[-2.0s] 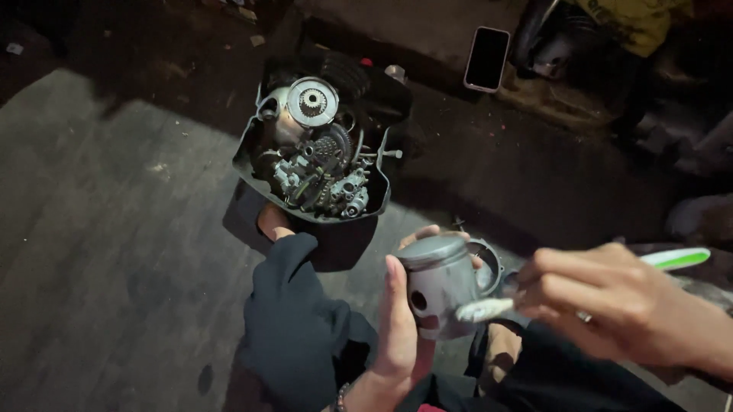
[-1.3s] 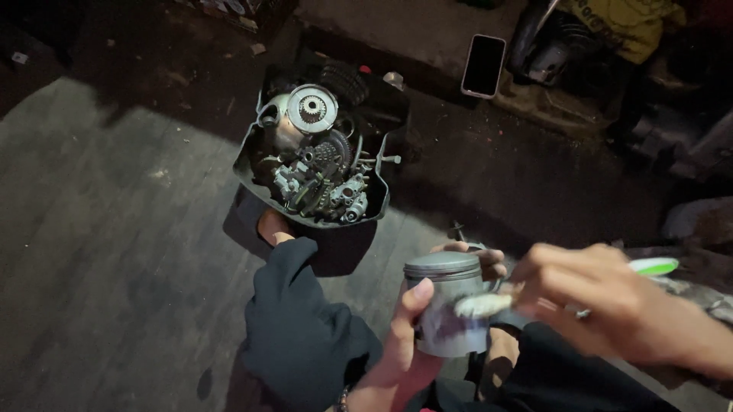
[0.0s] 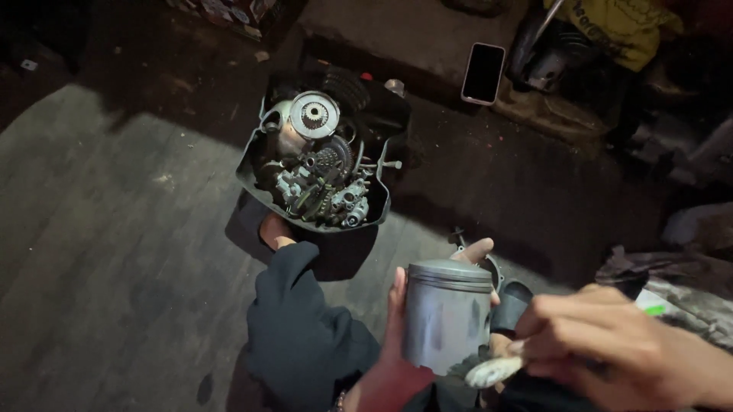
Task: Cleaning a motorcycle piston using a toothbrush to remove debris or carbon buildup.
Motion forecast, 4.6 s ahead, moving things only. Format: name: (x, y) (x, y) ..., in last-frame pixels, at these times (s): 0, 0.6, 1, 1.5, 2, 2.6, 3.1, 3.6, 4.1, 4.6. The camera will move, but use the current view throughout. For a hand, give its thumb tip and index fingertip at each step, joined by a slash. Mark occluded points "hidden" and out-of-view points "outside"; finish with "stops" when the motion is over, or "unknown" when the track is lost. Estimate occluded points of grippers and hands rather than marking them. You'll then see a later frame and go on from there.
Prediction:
gray metal piston: (448, 317) (453, 315) (446, 319) (443, 314) (449, 316) (455, 299) (443, 293) (475, 288) (482, 296) (461, 287)
green and white toothbrush: (569, 341) (571, 314) (562, 311) (565, 312) (586, 293) (582, 309) (581, 305) (583, 276) (572, 219) (586, 282)
left hand: (396, 267)/(482, 244) (406, 272)/(478, 243) (396, 269)/(477, 244) (393, 270)/(470, 239) (435, 314)/(469, 258) (433, 277)/(452, 243) (389, 259)/(444, 239) (429, 268)/(457, 236) (429, 265)/(495, 260) (423, 303)/(445, 215)
right hand: (532, 364)/(543, 364) (531, 342)/(541, 339) (531, 330)/(542, 322) (530, 339)/(540, 338) (544, 314)/(544, 307) (532, 338)/(542, 334) (538, 344)/(541, 339) (522, 290)/(493, 260) (552, 226)/(530, 188) (545, 288)/(541, 269)

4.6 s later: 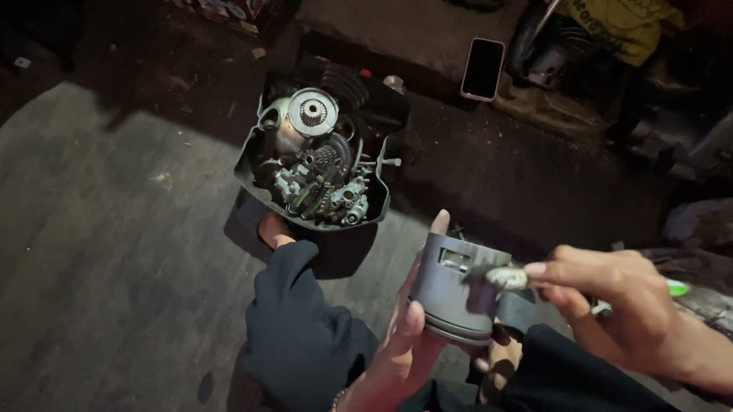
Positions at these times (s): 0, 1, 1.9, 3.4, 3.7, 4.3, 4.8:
green and white toothbrush: (586, 283) (562, 317) (579, 289) (593, 285) (598, 283) (603, 273) (597, 316)
left hand: (421, 305)/(444, 216) (453, 373)/(443, 220) (448, 353)/(448, 220) (492, 312)/(419, 229) (497, 313)/(425, 228) (510, 331)/(446, 232) (514, 354)/(449, 235)
right hand: (545, 289)/(541, 270) (521, 333)/(498, 321) (540, 302)/(531, 291) (550, 298)/(519, 281) (550, 297)/(520, 277) (548, 285)/(524, 265) (542, 355)/(508, 330)

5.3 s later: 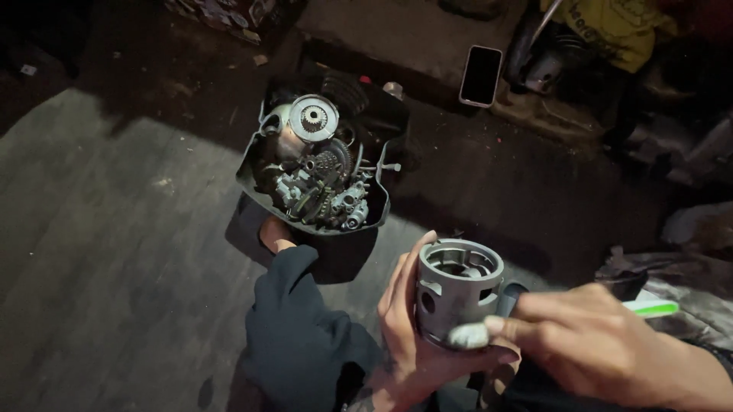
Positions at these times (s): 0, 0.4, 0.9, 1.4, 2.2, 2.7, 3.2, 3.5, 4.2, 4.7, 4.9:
gray metal piston: (458, 293) (445, 294) (441, 303) (465, 317) (459, 296) (454, 298) (461, 298) (459, 301) (450, 297) (463, 310) (458, 306)
green and white toothbrush: (565, 322) (604, 317) (597, 300) (599, 284) (580, 319) (577, 327) (583, 285) (602, 277) (607, 283) (589, 295) (586, 284)
left hand: (515, 347)/(431, 239) (481, 373)/(442, 240) (458, 389)/(451, 246) (478, 407)/(468, 248) (502, 351)/(438, 237) (498, 357)/(429, 236) (501, 347)/(439, 236) (492, 359)/(447, 242) (454, 348)/(456, 233) (459, 359)/(476, 247) (446, 352)/(464, 266)
right hand: (514, 339)/(495, 327) (557, 339)/(523, 330) (548, 328)/(537, 316) (541, 299)/(566, 305) (513, 336)/(523, 337) (506, 343)/(516, 348) (525, 308)/(517, 294) (547, 296)/(540, 288) (560, 303)/(562, 275) (534, 314)/(548, 304) (538, 296)/(557, 292)

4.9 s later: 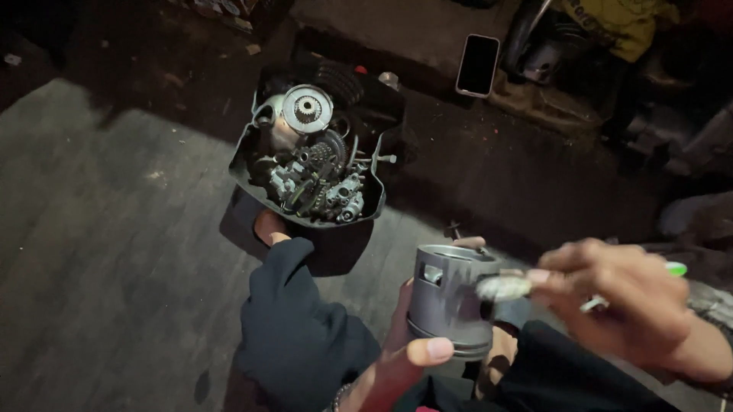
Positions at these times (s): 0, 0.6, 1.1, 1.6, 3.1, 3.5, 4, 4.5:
gray metal piston: (454, 301) (445, 319) (434, 302) (454, 277) (447, 295) (436, 291) (441, 283) (446, 289)
green and white toothbrush: (582, 278) (561, 312) (587, 275) (569, 302) (601, 269) (560, 304) (529, 286) (542, 277)
left hand: (441, 348)/(460, 261) (408, 353)/(479, 267) (418, 344)/(458, 244) (431, 291)/(426, 224) (414, 295)/(440, 244) (401, 279)/(440, 236) (399, 275)/(429, 237) (429, 312)/(440, 248)
right hand: (534, 290)/(552, 286) (537, 333)/(522, 328) (548, 277)/(565, 262) (544, 318)/(512, 290) (613, 286)/(577, 260) (573, 314)/(549, 292) (554, 282)/(556, 282) (566, 273)/(568, 274)

